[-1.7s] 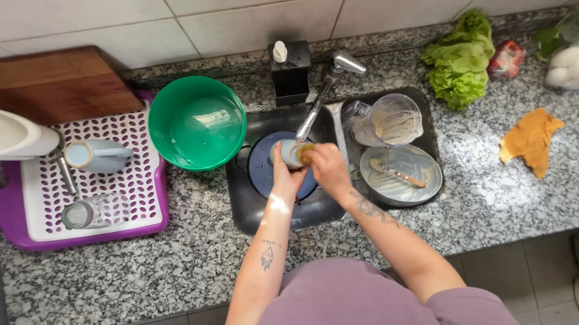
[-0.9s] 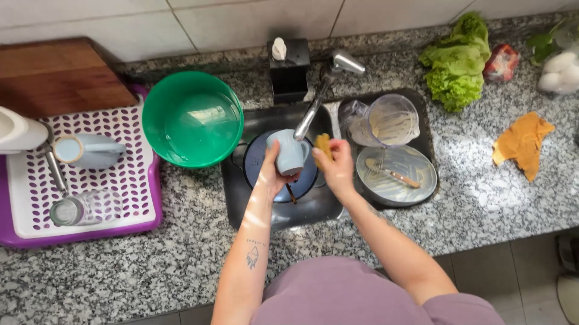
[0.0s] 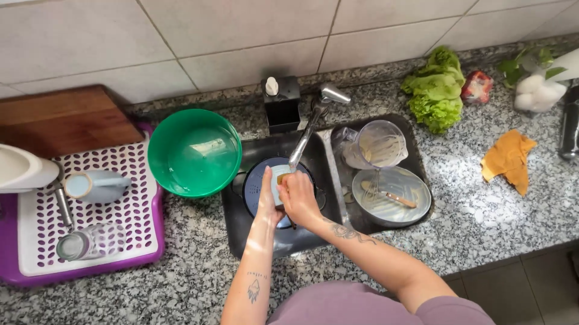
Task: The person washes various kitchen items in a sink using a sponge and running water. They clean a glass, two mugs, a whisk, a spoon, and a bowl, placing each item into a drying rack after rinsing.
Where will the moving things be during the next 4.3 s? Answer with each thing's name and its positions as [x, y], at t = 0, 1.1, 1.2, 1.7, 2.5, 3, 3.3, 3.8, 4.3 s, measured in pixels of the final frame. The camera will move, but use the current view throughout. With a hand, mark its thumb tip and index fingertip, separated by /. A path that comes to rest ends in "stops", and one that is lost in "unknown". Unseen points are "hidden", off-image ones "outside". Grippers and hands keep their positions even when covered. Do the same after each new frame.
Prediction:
light blue ribbed mug: [280, 184] [274, 189] [277, 186] [279, 182] [282, 176] [276, 175] [285, 162] [282, 171] [280, 193]
yellow sponge: [282, 180] [314, 160] [314, 160] hidden hidden hidden hidden hidden hidden
left hand: [271, 167]/[288, 177] [274, 167]/[274, 180] [276, 158]/[279, 176] [307, 154]/[300, 157] [285, 177]/[273, 162] [275, 174]/[267, 165] [257, 168]/[272, 171] [256, 175]/[273, 180] [285, 208]/[259, 192]
right hand: [280, 184]/[286, 184] [280, 183]/[279, 171] [285, 200]/[280, 185] [287, 189]/[288, 183] [283, 159]/[281, 164] [269, 155]/[274, 163] [289, 178]/[288, 180] [288, 188]/[292, 186] [295, 167]/[296, 177]

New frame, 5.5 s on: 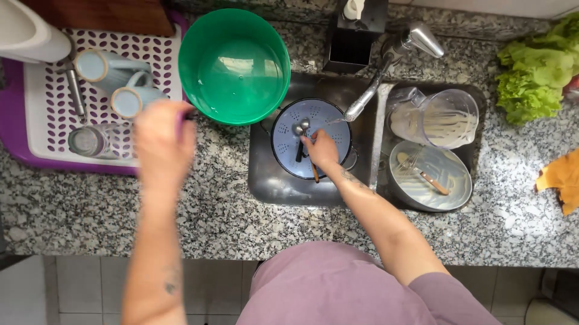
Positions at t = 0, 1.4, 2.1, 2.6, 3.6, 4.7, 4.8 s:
bunch of black-handled spoons: [301, 138] [340, 139] [331, 135] [87, 62] hidden [29, 7] [29, 7]
wooden-handled knife: [314, 168] [314, 168] [314, 168] [314, 168] [314, 168] [322, 141] [321, 135]
left hand: [189, 121]/[190, 107] [351, 133]/[343, 142] [345, 136]/[338, 136] [132, 81]/[131, 83] unknown
right hand: [303, 137]/[313, 139] [342, 105]/[336, 116] [329, 109]/[320, 117] [325, 133]/[319, 134] [332, 140]/[330, 135] [351, 101]/[351, 105] [359, 99]/[362, 98]

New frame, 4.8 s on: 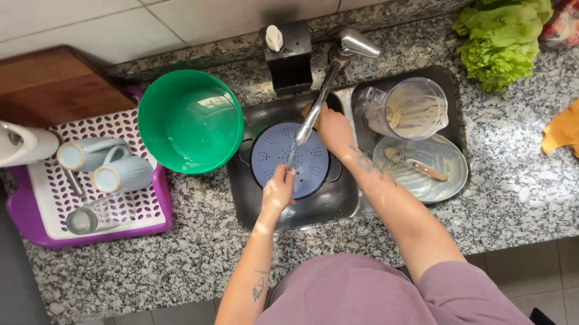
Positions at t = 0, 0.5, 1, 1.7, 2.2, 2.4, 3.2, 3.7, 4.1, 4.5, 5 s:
yellow sponge: [308, 113] [286, 158] [302, 133] [291, 164] [291, 164] [291, 164] [280, 161] [320, 144] [286, 62] [283, 61] [312, 143]
wooden-handled knife: [289, 164] [287, 164] [278, 180] [293, 147] [262, 161] [211, 178] [61, 146] outside stops
left hand: [291, 171]/[292, 174] [283, 174]/[286, 174] [270, 197]/[270, 199] [295, 147]/[295, 139] [263, 165]/[263, 156] [206, 185]/[201, 180] outside [169, 119]/[166, 110] [250, 60]/[267, 32] [263, 43]/[270, 37] [264, 227]/[267, 212]
right hand: [317, 120]/[321, 118] [291, 156]/[286, 161] [305, 132]/[308, 134] [291, 157]/[290, 154] [304, 127]/[285, 126] [316, 124]/[299, 129] [290, 162]/[291, 153] [324, 139]/[329, 130] [290, 49]/[294, 51] [288, 46]/[288, 46] [315, 127]/[309, 122]

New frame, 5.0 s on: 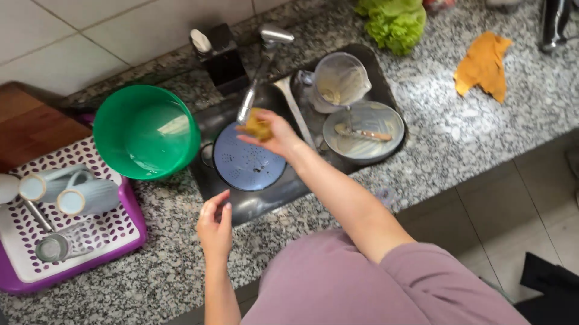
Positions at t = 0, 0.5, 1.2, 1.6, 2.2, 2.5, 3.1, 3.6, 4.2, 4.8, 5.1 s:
yellow sponge: [256, 125] [295, 131] hidden hidden hidden [262, 123] [260, 141] [259, 156] stops
metal wire whisk: [348, 126] [348, 126] [370, 123] [286, 145] [239, 141] [241, 153] [247, 138] [249, 130] [250, 133] stops
left hand: [225, 205]/[226, 192] [247, 221]/[251, 212] [284, 195]/[289, 185] [285, 155]/[282, 156] [241, 166]/[249, 166] [237, 168]/[249, 168] [245, 145]/[258, 158] [229, 111]/[244, 117] [257, 108]/[248, 104] [233, 110]/[232, 112] [219, 123]/[223, 124]
right hand: [256, 112]/[251, 109] [286, 128]/[287, 127] [384, 128]/[389, 126] [292, 133]/[293, 126] [226, 154]/[225, 158] [243, 128]/[244, 125] [244, 124]/[242, 126] [251, 143]/[254, 130] [260, 127]/[256, 123] [236, 110]/[234, 125] [236, 121]/[239, 125]

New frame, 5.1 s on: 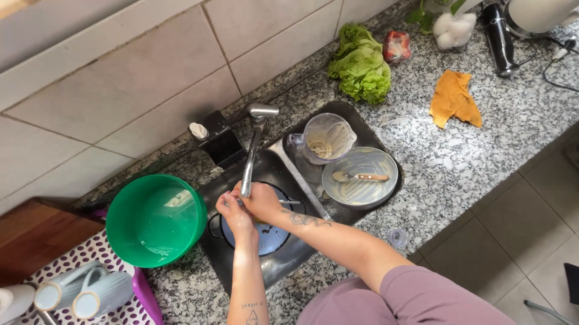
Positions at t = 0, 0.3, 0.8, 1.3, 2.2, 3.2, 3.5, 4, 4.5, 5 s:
yellow sponge: [265, 218] [266, 218] [266, 218] [266, 218] [266, 218] [246, 190] [242, 195] [247, 191] [269, 177] [267, 212]
metal wire whisk: [256, 202] [251, 200] [258, 201] [216, 218] [253, 190] [254, 202] [243, 215] [237, 215] [238, 210] [248, 210]
left hand: [224, 196]/[228, 195] [223, 190]/[237, 194] [244, 197]/[238, 185] [207, 226]/[198, 221] [251, 195]/[245, 190] [253, 207]/[258, 208] [248, 220]/[241, 209] [241, 229]/[247, 220] [243, 222]/[242, 214] [239, 216]/[254, 217]
right hand: [240, 193]/[243, 195] [256, 199]/[264, 195] [276, 198]/[274, 196] [235, 215]/[227, 216] [268, 194]/[267, 206] [250, 197]/[254, 198] [247, 200]/[250, 200] [251, 199]/[251, 200] [261, 182]/[261, 177] [250, 207]/[256, 194]

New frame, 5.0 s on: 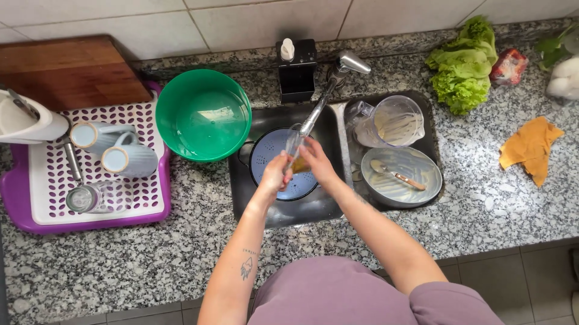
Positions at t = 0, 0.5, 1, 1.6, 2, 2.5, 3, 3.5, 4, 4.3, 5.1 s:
yellow sponge: [299, 164] [299, 164] [299, 164] [299, 164] [299, 164] [299, 164] [299, 164] [299, 164] [289, 163] [285, 171] [288, 149]
metal wire whisk: [292, 150] [283, 153] [291, 156] [287, 150] outside outside outside outside outside outside hidden
wooden-handled spoon: [398, 176] [398, 176] [398, 176] [398, 176] [398, 176] [398, 176] [392, 170] [405, 174] [271, 167] [268, 161] [285, 163]
left hand: [282, 151]/[293, 159] [274, 157]/[286, 167] [282, 157]/[292, 172] [283, 156]/[278, 148] outside outside unknown
right hand: [298, 148]/[305, 139] [293, 133]/[287, 129] [293, 142]/[299, 140] [303, 133]/[293, 120] [294, 166]/[288, 159] [313, 166]/[310, 160] [405, 174]/[405, 169] [407, 187]/[411, 188] [299, 172]/[292, 165] [284, 176]/[285, 167] [289, 155]/[290, 152]

